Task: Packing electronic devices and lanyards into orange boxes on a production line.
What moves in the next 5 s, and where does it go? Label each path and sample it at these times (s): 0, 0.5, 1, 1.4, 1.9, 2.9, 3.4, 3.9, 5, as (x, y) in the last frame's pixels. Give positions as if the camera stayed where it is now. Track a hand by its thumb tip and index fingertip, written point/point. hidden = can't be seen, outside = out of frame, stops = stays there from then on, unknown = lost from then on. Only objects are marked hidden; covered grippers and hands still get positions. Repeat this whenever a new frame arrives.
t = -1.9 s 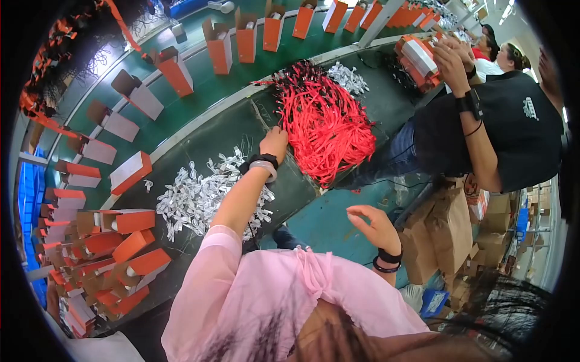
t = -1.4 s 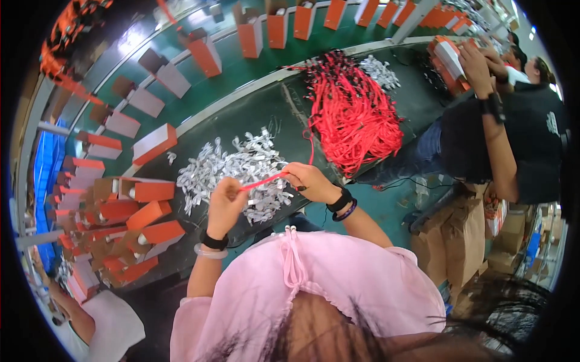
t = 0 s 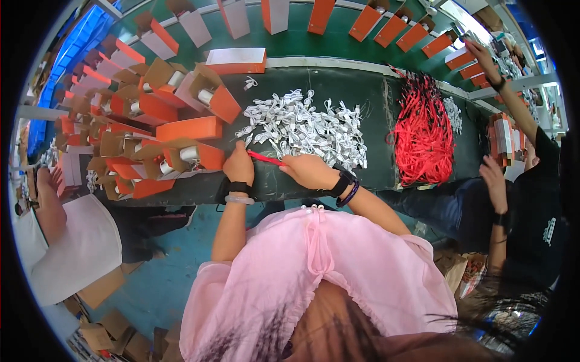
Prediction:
red lanyard: (265, 159) (274, 162) (333, 136) (375, 82) (447, 37) hidden hidden hidden hidden
red lanyard: hidden hidden hidden hidden hidden hidden hidden (354, 155) (292, 153)
left hand: (245, 151)/(243, 145) (270, 154)/(269, 152) (329, 139)/(329, 138) (375, 99)/(377, 81) (308, 136)/(313, 127) (328, 136)/(331, 125) (378, 147)/(379, 142) (343, 146)/(343, 145) (278, 147)/(278, 147)
right hand: (282, 171)/(289, 169) (293, 176)/(285, 174) (348, 125)/(341, 123) (370, 85)/(361, 80) (453, 35)/(453, 36) (440, 27)/(443, 24) (510, 91)/(510, 84) (381, 169)/(387, 154) (297, 159)/(299, 167)

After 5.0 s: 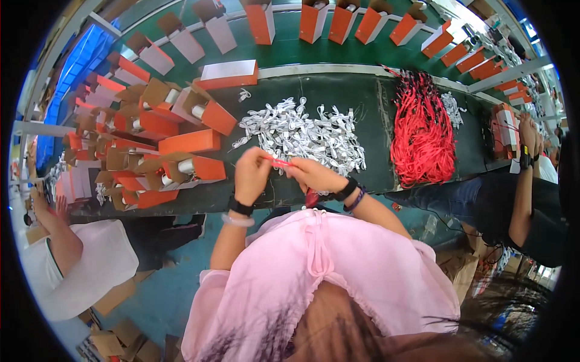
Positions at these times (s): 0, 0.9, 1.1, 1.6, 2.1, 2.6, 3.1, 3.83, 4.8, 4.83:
red lanyard: (282, 164) (308, 157) (316, 126) (427, 58) (440, 32) (441, 29) hidden hidden hidden hidden
red lanyard: hidden hidden hidden hidden hidden hidden hidden (396, 145) (313, 169) (305, 167)
left hand: (268, 160)/(268, 159) (303, 164)/(302, 162) (315, 137)/(315, 132) (328, 145)/(333, 134) (296, 149)/(297, 140) (309, 145)/(312, 136) (323, 151)/(327, 134) (319, 175)/(326, 166) (306, 167)/(303, 164) (295, 165)/(294, 161)
right hand: (287, 170)/(290, 178) (311, 139)/(305, 133) (322, 136)/(312, 133) (431, 54)/(426, 54) (434, 27)/(437, 28) (439, 26)/(440, 28) (429, 101)/(432, 99) (391, 163)/(392, 159) (311, 185)/(306, 185) (308, 182)/(305, 183)

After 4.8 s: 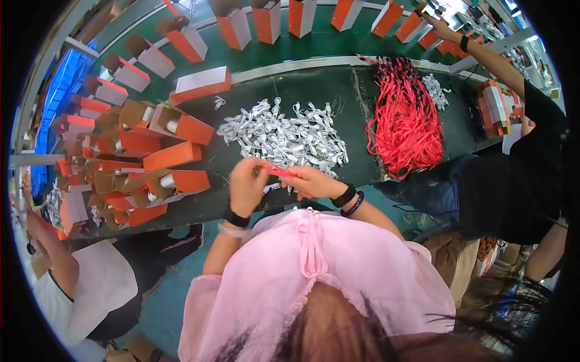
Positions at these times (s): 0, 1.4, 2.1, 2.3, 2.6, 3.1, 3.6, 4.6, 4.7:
red lanyard: (280, 172) (261, 148) (215, 101) (203, 65) (159, 77) (168, 81) (245, 87) (261, 98) (260, 101)
orange and white box: (202, 84) (202, 84) (202, 84) (202, 84) (193, 90) (186, 90) (235, 84) stops
left hand: (269, 172)/(267, 167) (258, 155)/(256, 151) (243, 182)/(234, 163) (241, 177)/(237, 162) (245, 156)/(246, 147) (239, 155)/(238, 146) (250, 99)/(221, 83) (238, 117)/(202, 100) (238, 123)/(202, 106)
right hand: (285, 186)/(283, 188) (267, 151)/(256, 147) (214, 101)/(212, 96) (202, 68)/(202, 62) (160, 81)/(160, 76) (173, 83)/(168, 79) (245, 95)/(238, 84) (261, 101)/(259, 92) (261, 103)/(258, 93)

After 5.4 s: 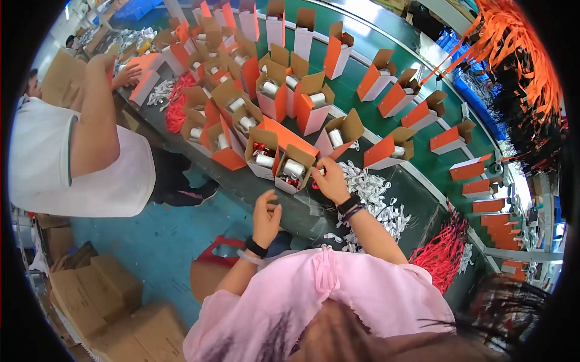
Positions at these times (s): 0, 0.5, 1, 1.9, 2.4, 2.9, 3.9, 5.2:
red lanyard: (317, 179) hidden hidden (356, 216) hidden hidden (343, 210) (343, 210)
orange and white box: (290, 138) (290, 138) (328, 172) (328, 194) (335, 192) (339, 193) (341, 201) (341, 198)
left hand: (280, 207)/(273, 192) (279, 204)/(269, 186) (312, 219)/(307, 203) (328, 211)/(316, 184) (328, 208)/(319, 181) (305, 218)/(311, 210) (347, 264)/(349, 260) (329, 189)/(332, 178)
right hand: (312, 170)/(319, 169) (311, 159)/(317, 153) (330, 202)/(347, 190) (357, 219)/(354, 208) (331, 220)/(333, 210) (334, 217)/(333, 209) (328, 277)/(312, 257) (338, 190)/(339, 181)

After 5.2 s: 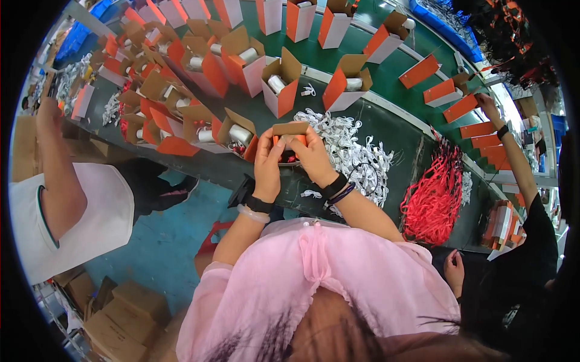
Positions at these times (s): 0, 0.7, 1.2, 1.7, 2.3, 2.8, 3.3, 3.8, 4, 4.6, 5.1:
orange and white box: (289, 145) (292, 144) (294, 152) (295, 150) (298, 148) (306, 164) (298, 171) (308, 178) stops
orange and white box: (238, 137) (238, 137) (238, 137) (238, 137) (238, 137) (252, 129) (259, 127) (260, 166) (265, 160) (285, 174) (284, 166)
left hand: (277, 141)/(278, 129) (283, 139)/(282, 126) (287, 161)/(291, 145) (295, 160)/(293, 140) (284, 177)/(269, 155) (264, 154)/(236, 145) (270, 152)/(243, 145) (240, 169)/(241, 146) (251, 160)/(249, 141) (273, 170)/(272, 150) (281, 170)/(276, 148)
right hand: (287, 138)/(286, 129) (298, 148)/(293, 123) (317, 163)/(300, 151) (308, 162)/(296, 151) (307, 153)/(298, 140) (318, 121)/(305, 121) (287, 160)/(296, 129) (272, 161)/(259, 143) (271, 160)/(265, 137) (302, 166)/(286, 152) (294, 166)/(280, 153)

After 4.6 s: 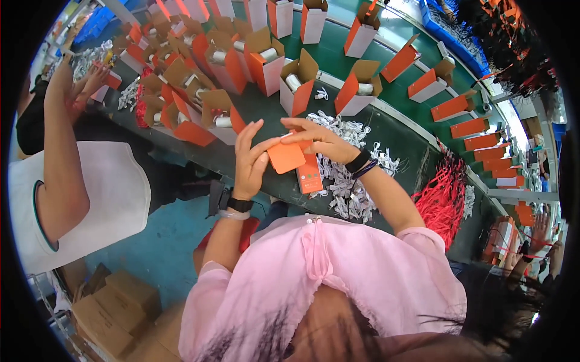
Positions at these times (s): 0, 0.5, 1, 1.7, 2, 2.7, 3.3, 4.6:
orange and white box: (285, 157) (284, 149) (286, 153) (284, 171) stops
orange and white box: (222, 117) (222, 117) (222, 117) (222, 117) (231, 116) (241, 143) (254, 160) (258, 134)
left hand: (273, 158)/(273, 137) (281, 159)/(277, 136) (284, 165)/(290, 150) (271, 155)/(253, 144) (205, 134)/(216, 120) (233, 145)/(229, 130) (252, 153)/(249, 135) (262, 140)/(253, 121)
right hand: (302, 155)/(286, 140) (294, 155)/(281, 141) (294, 163)/(284, 145) (297, 141)/(293, 128) (251, 114)/(246, 104) (252, 129)/(243, 121) (281, 143)/(264, 142) (276, 138)/(259, 124)

